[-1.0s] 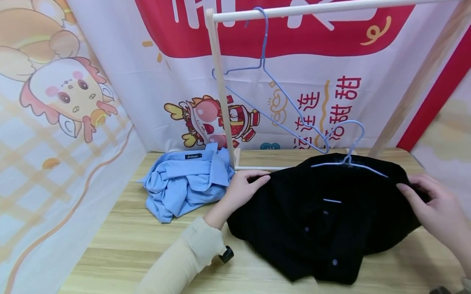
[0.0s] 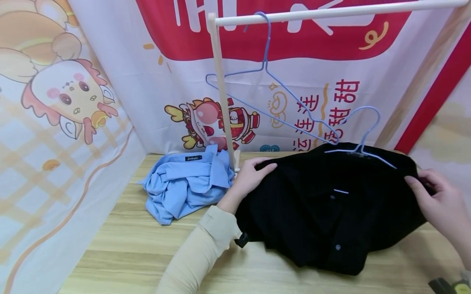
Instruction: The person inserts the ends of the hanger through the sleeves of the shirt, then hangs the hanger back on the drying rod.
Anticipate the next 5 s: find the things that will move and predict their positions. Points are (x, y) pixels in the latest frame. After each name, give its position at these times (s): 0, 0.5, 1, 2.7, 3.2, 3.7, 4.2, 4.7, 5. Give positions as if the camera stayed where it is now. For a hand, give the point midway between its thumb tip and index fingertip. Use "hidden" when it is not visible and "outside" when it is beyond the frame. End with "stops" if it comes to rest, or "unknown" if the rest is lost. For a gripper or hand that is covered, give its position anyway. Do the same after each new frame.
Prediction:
black shirt: (335, 206) (338, 208) (346, 193) (380, 137) (381, 133) (377, 142) (376, 146) stops
blue wire hanger: (360, 149) (362, 151) (373, 132) hidden hidden (409, 52) (403, 59) stops
left hand: (271, 161) (274, 166) (271, 163) (281, 167) (289, 163) (291, 165) (293, 166) (292, 167) (289, 162)
right hand: (403, 179) (404, 180) (420, 165) unknown

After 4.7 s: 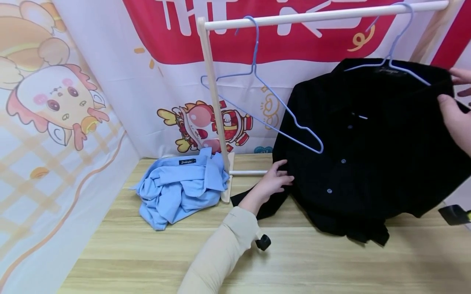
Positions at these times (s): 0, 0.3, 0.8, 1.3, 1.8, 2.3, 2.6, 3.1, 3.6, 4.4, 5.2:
left hand: (286, 168) (283, 163) (279, 164) (266, 172) (245, 173) (220, 180) (203, 182) (179, 178) (161, 174) (154, 176) (159, 184)
right hand: (444, 77) (435, 83) (396, 107) (348, 140) (317, 154) (288, 166) (266, 172) (236, 178) (224, 174) (208, 180) (200, 183)

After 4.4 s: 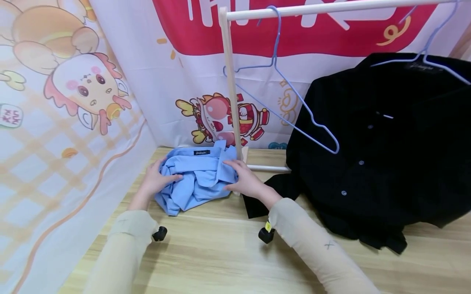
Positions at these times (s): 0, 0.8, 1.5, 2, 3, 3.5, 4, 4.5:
light blue shirt: (197, 176) (196, 178) (196, 179) (195, 181) (191, 187) (196, 190) (204, 196) (213, 201)
left hand: (170, 165) (174, 173) (171, 176) (168, 178) (163, 186) (169, 190) (176, 194) (186, 199)
right hand: (220, 173) (213, 175) (215, 175) (213, 177) (213, 181) (218, 181) (227, 185) (240, 189)

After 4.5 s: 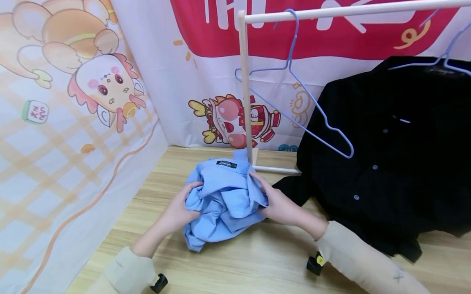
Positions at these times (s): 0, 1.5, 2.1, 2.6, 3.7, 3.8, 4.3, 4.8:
light blue shirt: (225, 200) (257, 210) (278, 214) (292, 222) stops
left hand: (197, 197) (229, 200) (250, 205) (262, 212) (251, 197) (249, 194) (248, 192) (245, 188)
right hand: (250, 190) (290, 204) (314, 205) (328, 211) (331, 215) (331, 211) (325, 203) (323, 219)

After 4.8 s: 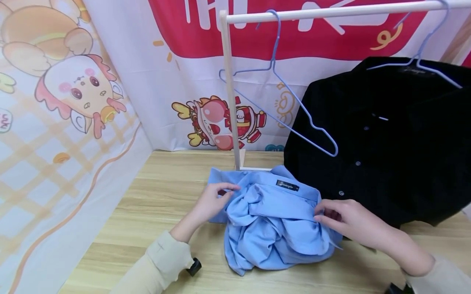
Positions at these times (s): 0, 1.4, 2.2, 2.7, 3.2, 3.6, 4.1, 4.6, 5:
light blue shirt: (277, 220) (279, 217) (281, 217) (283, 216) (282, 217) (282, 218) (282, 216) (280, 210) (279, 219)
left hand: (233, 191) (220, 183) (226, 185) (228, 182) (231, 185) (237, 188) (228, 182) (212, 174) (222, 183)
right hand: (311, 217) (341, 191) (346, 182) (342, 186) (340, 183) (334, 189) (334, 184) (349, 180) (338, 187)

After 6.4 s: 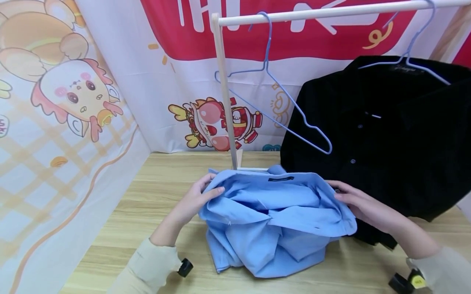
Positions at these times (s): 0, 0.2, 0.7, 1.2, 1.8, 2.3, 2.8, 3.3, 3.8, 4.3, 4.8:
light blue shirt: (274, 220) (274, 222) (274, 223) (275, 216) (280, 217) (277, 213) (278, 210) (277, 215) (277, 218) (278, 208) (273, 214)
left hand: (220, 186) (220, 185) (225, 191) (217, 182) (223, 185) (222, 176) (221, 174) (218, 180) (218, 181) (213, 169) (214, 173)
right hand: (325, 188) (325, 191) (323, 194) (329, 187) (338, 186) (328, 178) (329, 170) (336, 175) (334, 193) (345, 185) (330, 184)

